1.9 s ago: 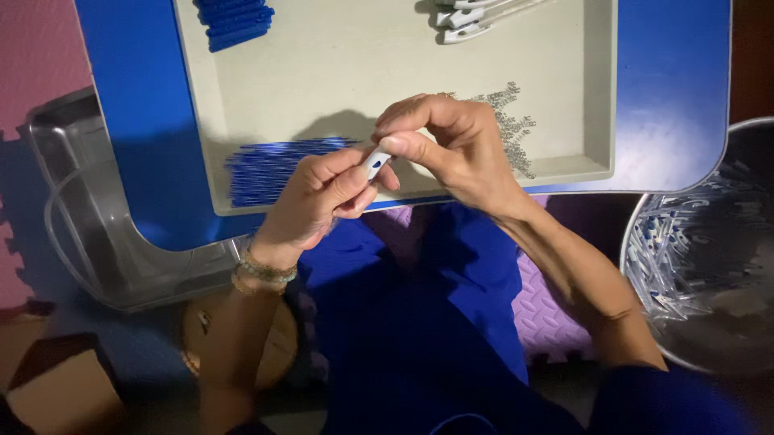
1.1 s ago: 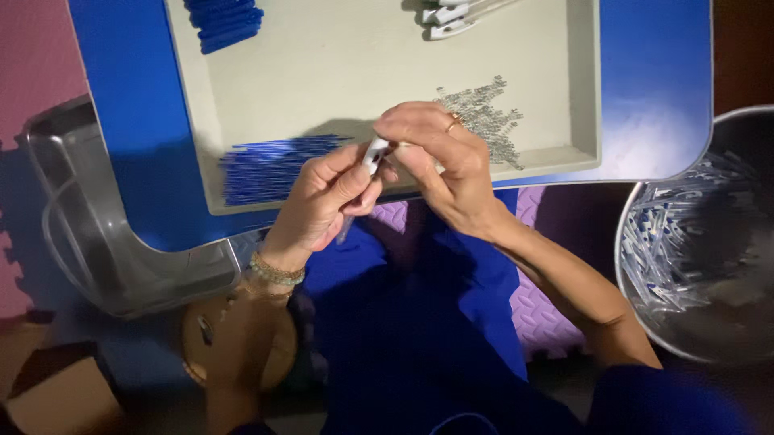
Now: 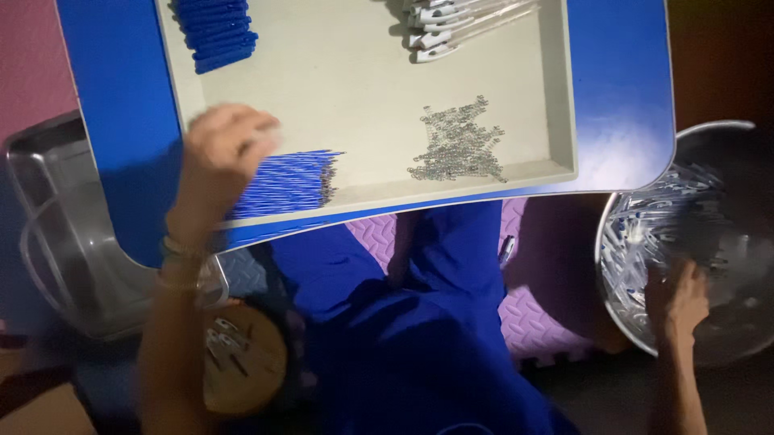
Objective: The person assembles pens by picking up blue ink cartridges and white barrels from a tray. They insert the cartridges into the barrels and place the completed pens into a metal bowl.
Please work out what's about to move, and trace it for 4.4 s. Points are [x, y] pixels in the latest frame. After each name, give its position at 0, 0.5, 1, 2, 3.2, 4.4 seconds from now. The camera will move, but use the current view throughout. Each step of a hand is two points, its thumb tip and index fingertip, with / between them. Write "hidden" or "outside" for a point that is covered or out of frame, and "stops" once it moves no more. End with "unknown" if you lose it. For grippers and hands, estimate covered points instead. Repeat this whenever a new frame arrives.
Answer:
thin blue ink cartridge: hidden hidden [304, 145] [316, 156] [300, 107] [274, 110]
small metal spring: hidden hidden hidden [384, 151] [354, 129] hidden
clear pen barrel with white clip: hidden hidden hidden hidden [466, 44] [383, 152]
left hand: [271, 132]/[269, 124] [293, 153]/[282, 148] [306, 145]/[316, 133] [331, 157]/[357, 145] [325, 106]/[335, 100] [308, 112]/[330, 110]
right hand: [649, 264]/[678, 264] [478, 121]/[472, 100] [433, 115]/[447, 110] [395, 153]/[388, 144] [499, 54]/[484, 29] [383, 156]/[381, 140]

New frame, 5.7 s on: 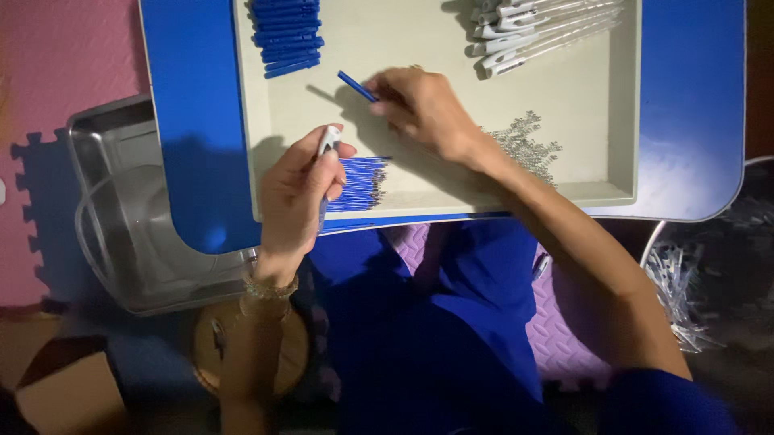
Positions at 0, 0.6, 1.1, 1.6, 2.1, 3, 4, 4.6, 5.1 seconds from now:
clear pen barrel with white clip: [325, 173] [384, 178] [385, 183] [386, 188] [390, 189] [414, 180] [470, 218] hidden hidden
blue plastic pen plunger: [359, 88] [471, 122] [452, 145] [470, 142] [459, 155] [447, 158] [517, 181] hidden hidden
left hand: [331, 155]/[342, 133] [400, 182]/[411, 157] [400, 187]/[407, 153] [401, 194]/[416, 164] [407, 192]/[420, 164] [418, 185]/[427, 163] [475, 210]/[484, 218] [350, 160]/[359, 150] [360, 157]/[349, 155]
right hand: [374, 108]/[369, 95] [427, 149]/[450, 141] [415, 181]/[416, 141] [465, 132]/[466, 126] [450, 155]/[442, 144] [456, 159]/[439, 145] [500, 192]/[475, 179] [742, 266]/[740, 282] [513, 130]/[514, 123]

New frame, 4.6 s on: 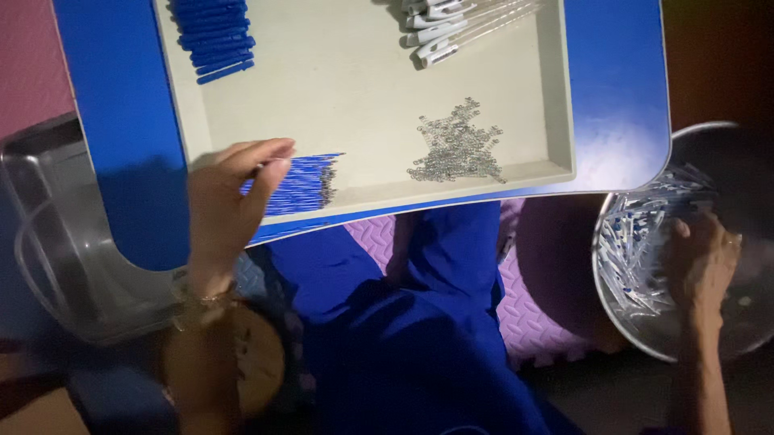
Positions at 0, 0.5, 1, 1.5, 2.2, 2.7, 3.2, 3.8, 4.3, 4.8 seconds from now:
thin blue ink cartridge: hidden hidden [271, 139] [295, 147] [298, 150] [300, 147] [318, 125] [333, 121] [321, 125] [312, 119]
small metal spring: hidden hidden hidden hidden hidden hidden hidden [365, 116] [363, 112] [387, 103]
left hand: [284, 158]/[294, 148] [302, 156]/[291, 155] [294, 133]/[288, 135] [326, 146]/[322, 138] [331, 146]/[336, 137] [330, 145]/[329, 132] [363, 127]/[362, 123] [377, 133]/[376, 121] [360, 121]/[357, 113] [359, 131]/[353, 99]
right hand: [679, 229]/[679, 244] [452, 117]/[453, 110] [430, 125]/[440, 110] [440, 122]/[457, 112] [396, 119]/[379, 98] [379, 109]/[370, 98] [368, 126]/[367, 108] [372, 113]/[378, 107] [371, 113]/[379, 112] [393, 105]/[406, 97]

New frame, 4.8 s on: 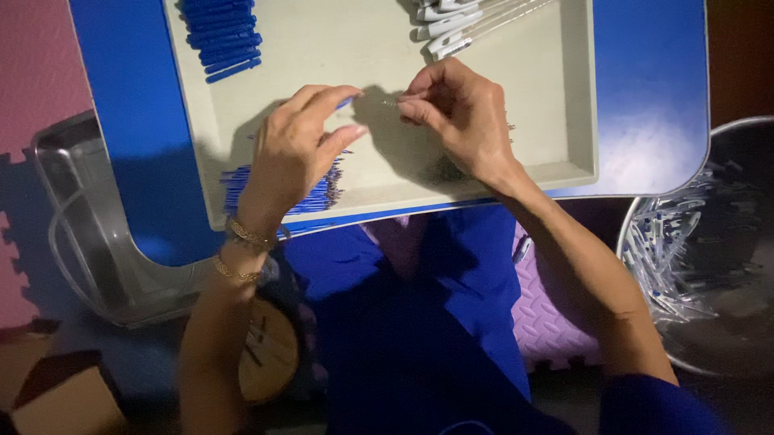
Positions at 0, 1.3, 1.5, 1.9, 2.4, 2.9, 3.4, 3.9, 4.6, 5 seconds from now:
thin blue ink cartridge: [317, 120] [322, 140] [329, 128] [331, 108] [305, 93] [281, 85] [255, 85] hidden hidden hidden
small metal spring: [394, 101] [370, 146] [371, 133] [383, 120] [362, 103] [343, 94] hidden hidden hidden hidden
clear pen barrel with white clip: hidden hidden hidden hidden [485, 52] [448, 87] [366, 117] [237, 131] [197, 112] [291, 120]
blue plastic pen plunger: hidden hidden hidden hidden [235, 69] [235, 69] [235, 69] [237, 64] [268, 63] [386, 10]
left hand: [366, 131]/[359, 98] [368, 151]/[362, 131] [368, 151]/[368, 67] [361, 104]/[374, 87] [324, 86]/[333, 70] [302, 76]/[312, 57] [292, 81]/[307, 59] [211, 112]/[205, 66] [197, 101]/[205, 68] [307, 119]/[316, 86]
right hand: [400, 104]/[414, 95] [376, 149]/[386, 135] [384, 140]/[394, 124] [387, 132]/[405, 117] [496, 31]/[501, 29] [470, 73]/[450, 89] [386, 123]/[376, 103] [282, 73]/[261, 55] [289, 57]/[291, 54] [376, 55]/outside

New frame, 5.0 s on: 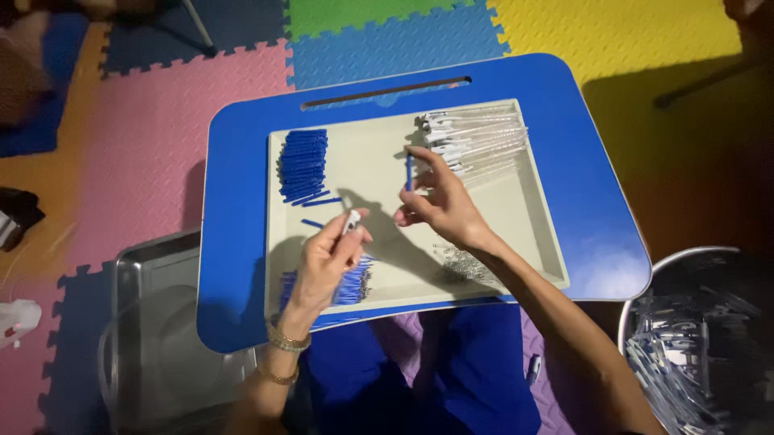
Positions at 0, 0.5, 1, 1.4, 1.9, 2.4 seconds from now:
clear pen barrel with white clip: [346, 232] [385, 244] stops
blue plastic pen plunger: [410, 173] [443, 191] [433, 208] [432, 216] stops
left hand: [357, 231]/[364, 213] [393, 245]/[405, 223] [397, 247]/[412, 229] [408, 251]/[409, 232] stops
right hand: [404, 195]/[409, 146] [442, 191]/[458, 161] [433, 206]/[445, 179] [429, 218]/[445, 194] [430, 221]/[443, 206] [421, 221]/[434, 209]

